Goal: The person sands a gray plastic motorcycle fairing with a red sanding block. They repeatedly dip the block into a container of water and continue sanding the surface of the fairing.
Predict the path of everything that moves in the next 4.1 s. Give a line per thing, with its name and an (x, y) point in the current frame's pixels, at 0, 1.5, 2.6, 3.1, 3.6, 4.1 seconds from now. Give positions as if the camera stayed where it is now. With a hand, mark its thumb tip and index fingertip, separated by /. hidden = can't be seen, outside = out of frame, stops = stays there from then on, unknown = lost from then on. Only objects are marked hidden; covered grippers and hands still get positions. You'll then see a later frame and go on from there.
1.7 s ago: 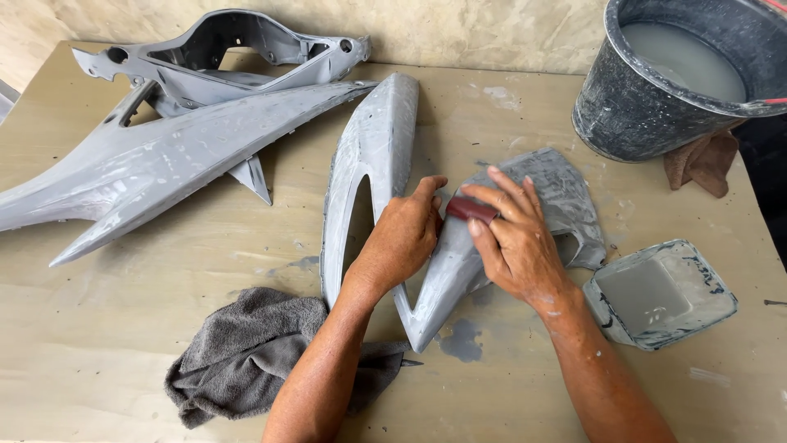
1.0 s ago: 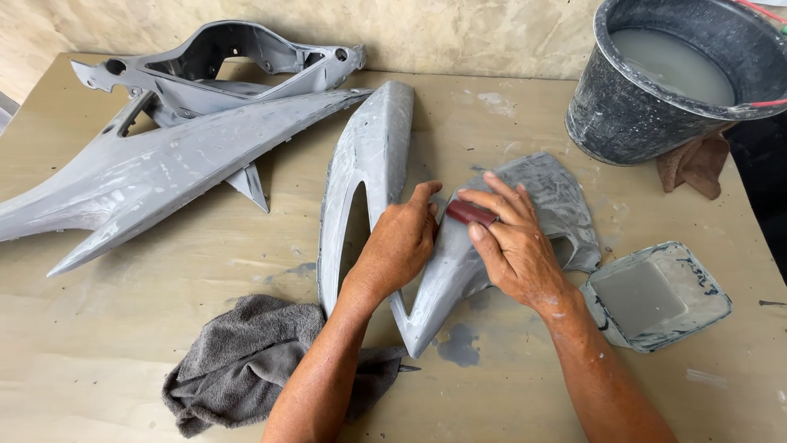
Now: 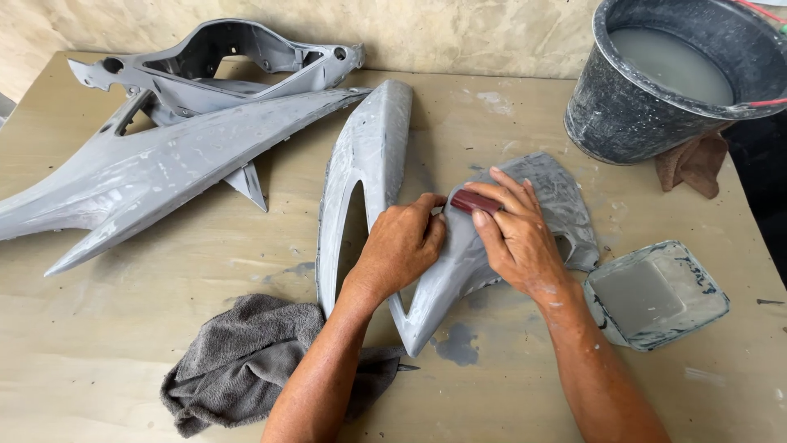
dark red sanding block: (476, 203) (471, 201) (451, 247) (466, 212) (471, 236) (470, 249)
left hand: (437, 218)/(441, 209) (431, 218)/(444, 209) (429, 181)/(423, 172) (432, 183)/(435, 179) (442, 189)/(446, 212) (443, 192)/(455, 206)
right hand: (476, 213)/(467, 213) (473, 212)/(468, 218) (446, 261)/(451, 266) (464, 226)/(469, 238) (471, 248)/(455, 236) (470, 258)/(457, 247)

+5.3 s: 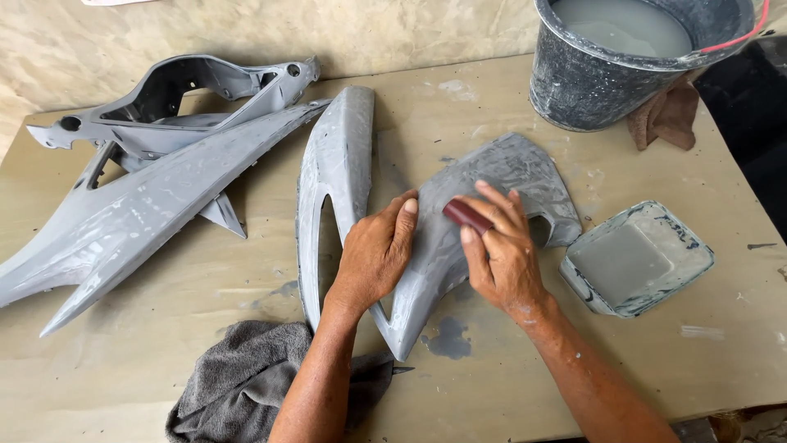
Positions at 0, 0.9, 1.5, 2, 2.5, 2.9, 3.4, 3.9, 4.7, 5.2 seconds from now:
dark red sanding block: (467, 217) (474, 211) (453, 232) (455, 219) (450, 213) (448, 207) (443, 211) (444, 209) (440, 211) (440, 196)
left hand: (408, 203)/(418, 195) (408, 220)/(412, 196) (404, 222)/(412, 198) (399, 225)/(411, 198) (398, 226)/(410, 198) (398, 226)/(410, 198) (398, 227)/(406, 195) (397, 228)/(403, 192) stops
right hand: (466, 224)/(453, 211) (471, 221)/(464, 208) (447, 241)/(437, 229) (452, 227)/(442, 215) (447, 221)/(437, 213) (446, 216)/(437, 213) (443, 220)/(438, 228) (441, 218)/(443, 228) (440, 218)/(433, 225) (440, 206)/(434, 205)

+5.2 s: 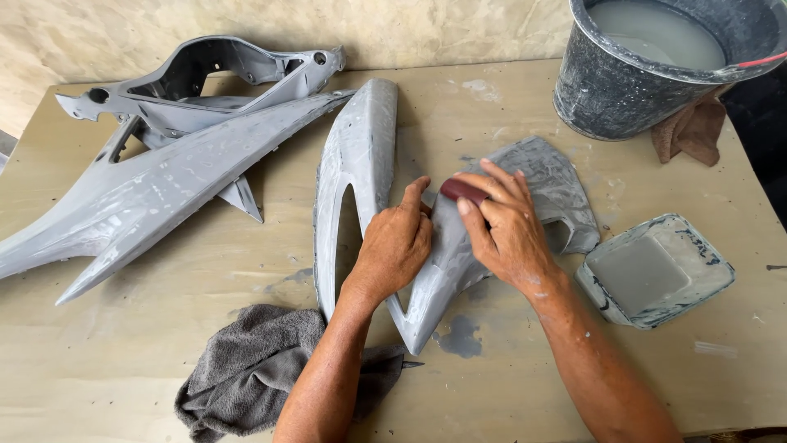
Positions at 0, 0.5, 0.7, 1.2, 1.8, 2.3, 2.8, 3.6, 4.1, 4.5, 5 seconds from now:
dark red sanding block: (464, 192) (462, 190) (455, 203) (454, 202) (464, 191) (467, 207) (459, 221) (458, 213) (458, 204) (471, 212) (479, 213)
right hand: (464, 202)/(456, 200) (461, 200)/(452, 197) (455, 216)/(448, 216) (456, 212)/(447, 212) (463, 200)/(453, 193) (463, 220)/(456, 217) (457, 233)/(448, 227) (458, 224)/(449, 221) (458, 216)/(448, 210) (468, 225)/(455, 216) (476, 225)/(463, 215)

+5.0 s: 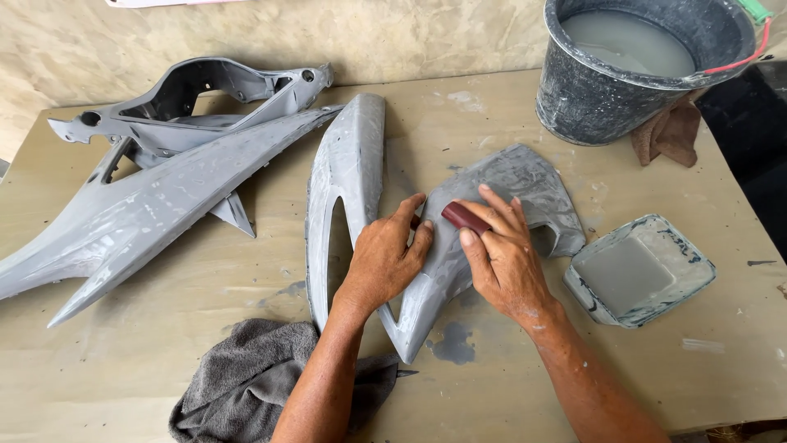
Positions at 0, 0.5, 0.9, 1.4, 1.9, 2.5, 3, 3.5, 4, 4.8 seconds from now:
dark red sanding block: (466, 219) (474, 210) (464, 216) (468, 202) (462, 203) (450, 215) (453, 201) (453, 194) (452, 195) (448, 188)
right hand: (464, 231)/(451, 222) (472, 221)/(462, 208) (462, 226)/(450, 215) (467, 211)/(458, 205) (460, 215)/(454, 215) (451, 224)/(444, 228) (454, 209)/(444, 207) (452, 203)/(443, 202) (450, 207)/(444, 208) (446, 198)/(449, 213)

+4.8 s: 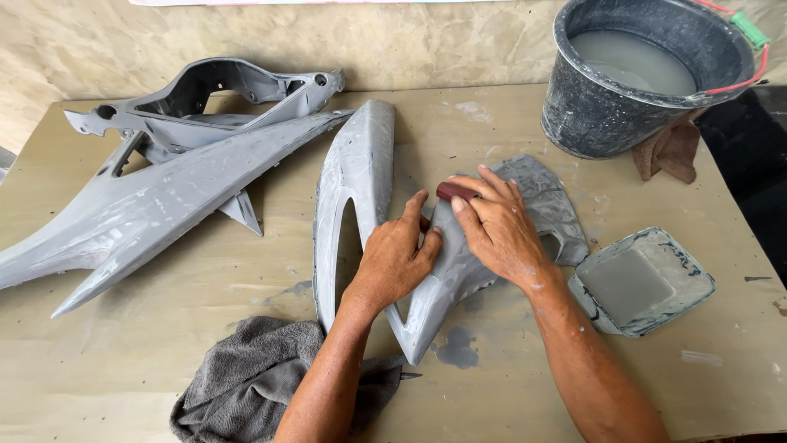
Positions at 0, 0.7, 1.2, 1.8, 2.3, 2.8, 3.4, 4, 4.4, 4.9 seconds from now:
dark red sanding block: (457, 193) (459, 199) (455, 193) (471, 223) (487, 215) (492, 222) (474, 244) (496, 224) (497, 222) (486, 229)
left hand: (428, 233)/(420, 198) (429, 234)/(418, 196) (427, 239)/(416, 194) (433, 234)/(434, 202) (440, 236)/(440, 204) (448, 242)/(437, 201) (437, 230)/(438, 197) (436, 227)/(436, 195) (443, 230)/(432, 196) (444, 229)/(433, 197)
right hand: (456, 202)/(458, 218) (461, 206)/(453, 212) (457, 199)/(452, 209) (473, 234)/(457, 228) (488, 226)/(474, 214) (489, 235)/(477, 224) (470, 256)/(461, 235) (491, 236)/(486, 218) (491, 234)/(485, 220) (481, 240)/(477, 221)

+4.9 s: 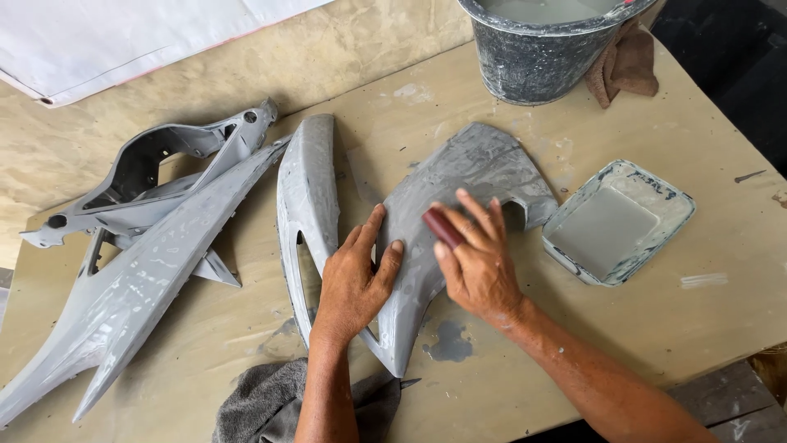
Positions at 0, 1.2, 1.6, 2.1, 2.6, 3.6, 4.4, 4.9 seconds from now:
dark red sanding block: (443, 228) (450, 225) (456, 216) (436, 234) (433, 237) (426, 261) (426, 242) (423, 246)
left hand: (395, 244)/(381, 212) (391, 243)/(381, 211) (390, 244)/(379, 210) (400, 245)/(379, 212) (392, 245)/(381, 212) (374, 246)/(382, 213) stops
right hand: (439, 241)/(433, 220) (444, 242)/(437, 214) (450, 231)/(443, 212) (432, 247)/(422, 232) (430, 247)/(420, 233) (422, 272)/(411, 250) (420, 253)/(418, 239) (418, 256)/(412, 244)

